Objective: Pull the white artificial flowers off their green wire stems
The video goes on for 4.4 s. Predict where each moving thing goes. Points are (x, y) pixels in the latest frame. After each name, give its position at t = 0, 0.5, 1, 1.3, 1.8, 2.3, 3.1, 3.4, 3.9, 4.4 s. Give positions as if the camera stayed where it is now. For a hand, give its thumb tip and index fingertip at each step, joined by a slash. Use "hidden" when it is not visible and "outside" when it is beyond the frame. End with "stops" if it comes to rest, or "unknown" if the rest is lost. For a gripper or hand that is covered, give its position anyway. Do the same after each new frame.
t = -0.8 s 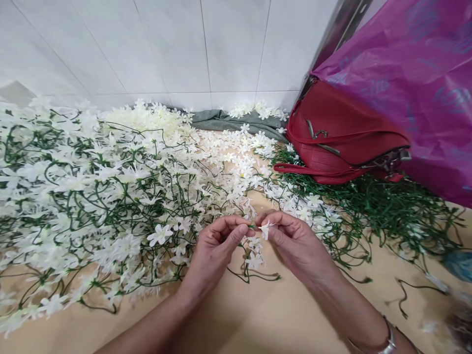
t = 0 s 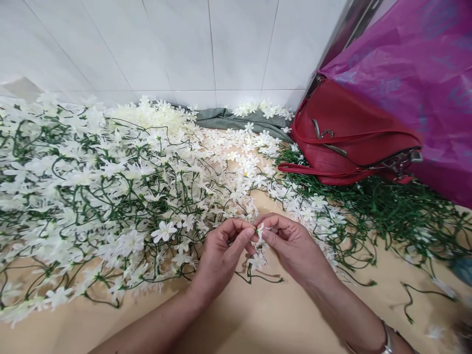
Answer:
branched green wire stem: (249, 272) (250, 276) (248, 274) (245, 274) (246, 278) (245, 273) (243, 280) stops
white artificial flower: (260, 233) (261, 229) (261, 230) (259, 228) (258, 222) (261, 228) (261, 231) (260, 230) (240, 207) (252, 216)
left hand: (255, 228)/(254, 236) (259, 228)/(257, 229) (256, 228)/(256, 238) (256, 227)/(255, 236) (252, 221)/(252, 226) (255, 227)/(256, 233) (254, 228)/(255, 234) (254, 227)/(255, 236) (232, 216)/(229, 206) (241, 220)/(244, 219)
right hand: (260, 231)/(261, 233) (260, 227)/(263, 227) (261, 229)/(264, 234) (257, 228)/(262, 233) (269, 224)/(263, 216) (260, 226)/(262, 228) (260, 230)/(264, 226) (258, 232)/(265, 232) (271, 214)/(265, 206) (275, 215)/(271, 215)

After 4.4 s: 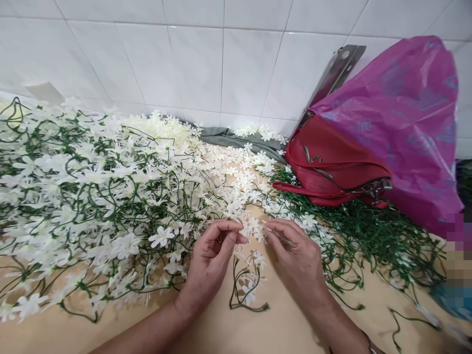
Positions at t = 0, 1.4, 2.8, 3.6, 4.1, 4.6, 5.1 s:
white artificial flower: (248, 227) (243, 232) (250, 240) hidden hidden hidden hidden
white artificial flower: hidden hidden hidden (260, 239) (254, 254) (260, 249) (268, 241)
left hand: (237, 231)/(240, 230) (240, 232)/(239, 232) (252, 237)/(253, 238) (229, 215)/(238, 211) (235, 220)/(245, 214) (246, 254)/(270, 238) (250, 239)/(256, 234)
right hand: (269, 230)/(265, 229) (256, 243)/(258, 248) (257, 238)/(260, 243) (262, 237)/(264, 242) (254, 248)/(257, 253) (267, 250)/(264, 254) (271, 239)/(272, 244)

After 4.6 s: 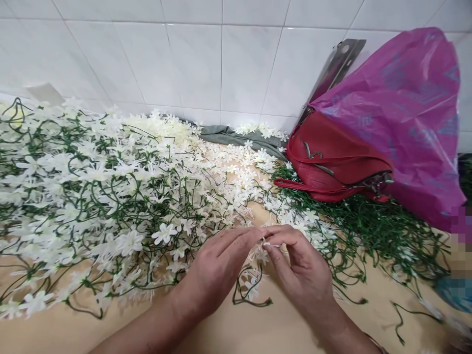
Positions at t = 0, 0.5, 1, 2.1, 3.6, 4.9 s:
branched green wire stem: (239, 287) (238, 285) (235, 277) (236, 272) (237, 276) (236, 281)
white artificial flower: (262, 244) (270, 236) (267, 218) (256, 223) (248, 223) (247, 220)
left hand: (248, 249)/(272, 233) (252, 235)/(258, 229) (248, 212)/(247, 216) (248, 217)/(247, 227) (244, 223)/(243, 231) (234, 211)/(236, 219)
right hand: (269, 245)/(266, 249) (273, 234)/(275, 239) (267, 215)/(265, 220) (257, 219)/(258, 227) (244, 222)/(247, 227) (253, 222)/(253, 223)

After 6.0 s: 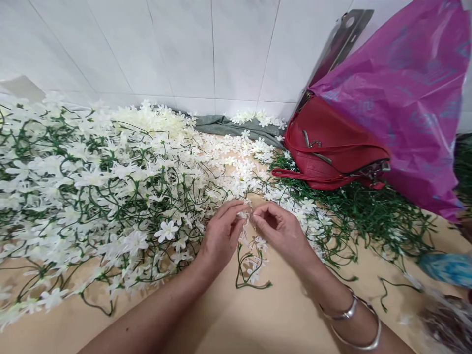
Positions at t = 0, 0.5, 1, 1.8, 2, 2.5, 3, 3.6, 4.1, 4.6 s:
left hand: (241, 218)/(250, 208) (232, 209)/(235, 207) (260, 239)/(265, 232) (249, 225)/(253, 222) (243, 220)/(244, 224) (242, 223)/(245, 225) (243, 241)/(242, 240) (241, 218)/(242, 219) (245, 226)/(254, 224) (238, 220)/(237, 209)
right hand: (254, 216)/(255, 221) (260, 211)/(259, 215) (268, 207)/(263, 204) (255, 219)/(257, 215) (258, 215)/(257, 213) (260, 230)/(262, 233) (267, 211)/(264, 212) (255, 218)/(258, 216) (250, 223)/(251, 208) (256, 216)/(259, 221)

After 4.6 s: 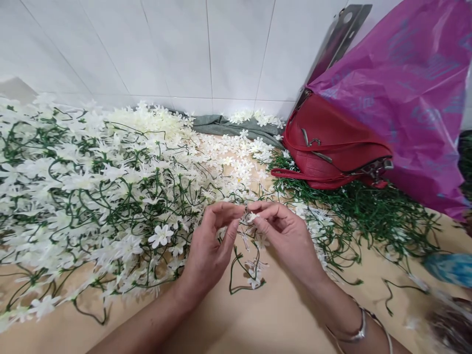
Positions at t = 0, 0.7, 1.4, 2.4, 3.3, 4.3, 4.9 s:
branched green wire stem: (234, 267) (241, 287) (249, 304) (255, 264) hidden hidden hidden
green wire stem: hidden hidden hidden hidden hidden (208, 273) (241, 275)
left hand: (236, 222)/(234, 210) (254, 249)/(262, 251) (251, 267)/(249, 274) (248, 254)/(246, 255) (245, 237)/(265, 235) (205, 283)/(219, 277) (235, 283)/(240, 280)
right hand: (254, 217)/(258, 222) (273, 216)/(278, 221) (285, 232)/(288, 237) (280, 235)/(282, 241) (279, 237)/(277, 243) outside (259, 247)/(267, 250)

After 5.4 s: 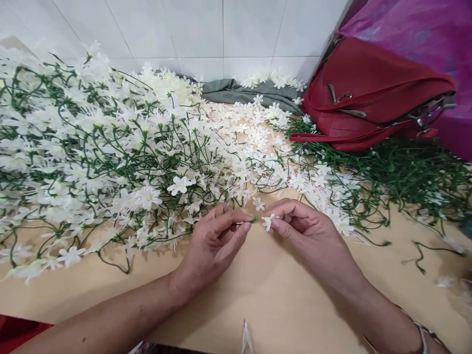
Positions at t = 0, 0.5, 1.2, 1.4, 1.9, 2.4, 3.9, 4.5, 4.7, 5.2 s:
green wire stem: (252, 220) (283, 320) (287, 282) (288, 306) (262, 208) (267, 219) stops
white artificial flower: (268, 222) (278, 218) (286, 210) (286, 207) (281, 209) (277, 221) (272, 219) stops
left hand: (245, 222)/(251, 223) outside (281, 291)/(285, 300) (287, 307)/(277, 305) (257, 215)/(263, 212) (258, 220)/(267, 217) (262, 216)/(267, 220) (264, 219)/(262, 231) stops
right hand: (268, 218)/(270, 221) (278, 214)/(276, 216) (283, 208)/(284, 209) (284, 206)/(285, 208) (280, 207)/(282, 208) (277, 215)/(277, 221) (270, 214)/(274, 222) stops

